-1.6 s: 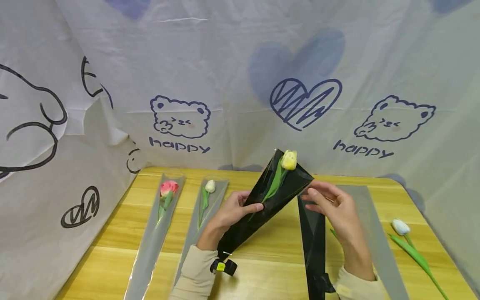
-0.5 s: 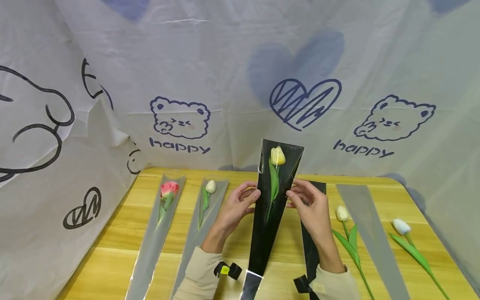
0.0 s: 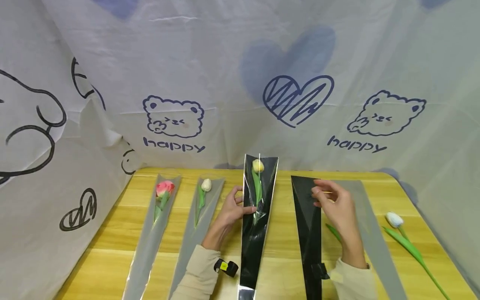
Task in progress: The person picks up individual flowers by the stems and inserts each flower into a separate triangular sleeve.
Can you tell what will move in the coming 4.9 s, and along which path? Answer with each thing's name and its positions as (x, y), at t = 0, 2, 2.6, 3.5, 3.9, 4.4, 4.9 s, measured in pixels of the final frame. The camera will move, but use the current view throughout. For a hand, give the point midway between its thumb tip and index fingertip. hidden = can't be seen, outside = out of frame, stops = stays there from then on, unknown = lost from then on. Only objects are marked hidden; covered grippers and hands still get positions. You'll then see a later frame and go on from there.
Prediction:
yellow tulip: (257, 182) (249, 191) stops
black triangular sleeve: (256, 226) (253, 245) stops
black triangular sleeve: (310, 233) (282, 224) (266, 216) (266, 218) stops
cream-white tulip: (334, 232) hidden (338, 167) (406, 151) (396, 149) (390, 148) (338, 158)
left hand: (251, 198) (278, 198) (265, 190) (275, 209) (277, 207) stops

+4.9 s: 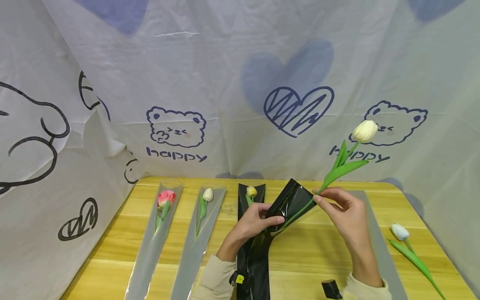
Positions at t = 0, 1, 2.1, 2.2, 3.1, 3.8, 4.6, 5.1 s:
black triangular sleeve: (266, 233) (269, 232) (273, 236) (273, 236) (285, 227) (277, 229) (290, 224) (292, 222)
cream-white tulip: (331, 177) (332, 195) (325, 200) (324, 202) (315, 210) (310, 214) (312, 191) (308, 185)
left hand: (279, 215) (281, 219) (279, 223) (280, 224) (284, 223) (280, 225) (280, 201) (281, 196)
right hand: (311, 193) (307, 206) (340, 185) (339, 187) (325, 193) (324, 200) (319, 190) (318, 186)

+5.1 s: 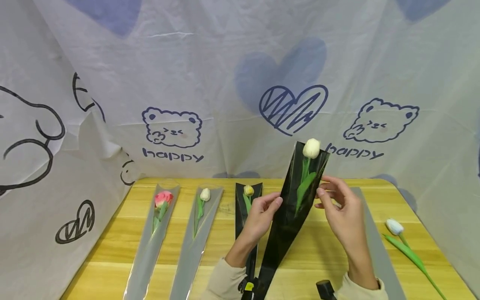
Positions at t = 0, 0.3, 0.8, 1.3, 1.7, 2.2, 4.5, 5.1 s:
black triangular sleeve: (289, 219) (289, 213) (297, 206) (299, 202) (304, 211) (296, 235) (295, 251) (295, 251)
cream-white tulip: (304, 182) (303, 177) (308, 172) (308, 170) (316, 177) (297, 204) (294, 187) (294, 187)
blue-and-white tulip: (412, 256) (412, 256) (412, 256) (412, 256) (412, 256) (412, 256) (421, 234) (402, 168)
gray translucent triangular sleeve: (374, 239) (374, 239) (374, 239) (374, 239) (374, 239) (374, 239) (317, 234) (281, 240)
left hand: (278, 193) (277, 190) (280, 195) (283, 196) (295, 206) (285, 219) (317, 209) (283, 202)
right hand: (314, 182) (311, 184) (315, 181) (318, 180) (323, 180) (370, 196) (410, 250) (371, 194)

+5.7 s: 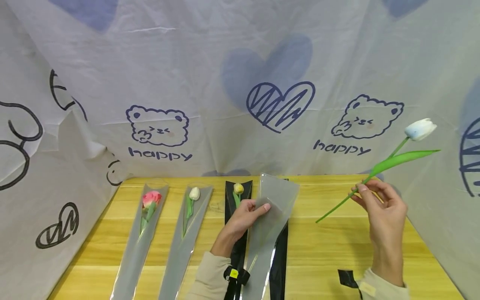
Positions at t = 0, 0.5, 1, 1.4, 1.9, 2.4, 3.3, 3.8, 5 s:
blue-and-white tulip: (380, 167) (384, 164) (394, 167) (388, 166) (331, 168) (305, 185) (314, 189) (311, 193) (292, 202)
left hand: (265, 208) (270, 204) (270, 207) (273, 209) (274, 204) (278, 203) (280, 213) (274, 215) (276, 217)
right hand: (352, 183) (355, 179) (363, 178) (352, 177) (308, 184) (292, 198) (297, 198) (326, 184) (309, 193)

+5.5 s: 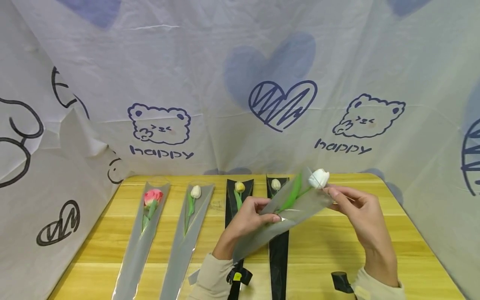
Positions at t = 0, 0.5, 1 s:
blue-and-white tulip: (292, 199) (289, 191) (288, 184)
gray translucent triangular sleeve: (269, 228) (274, 225) (278, 222)
left hand: (275, 213) (277, 204) (270, 192)
right hand: (321, 189) (319, 180) (305, 186)

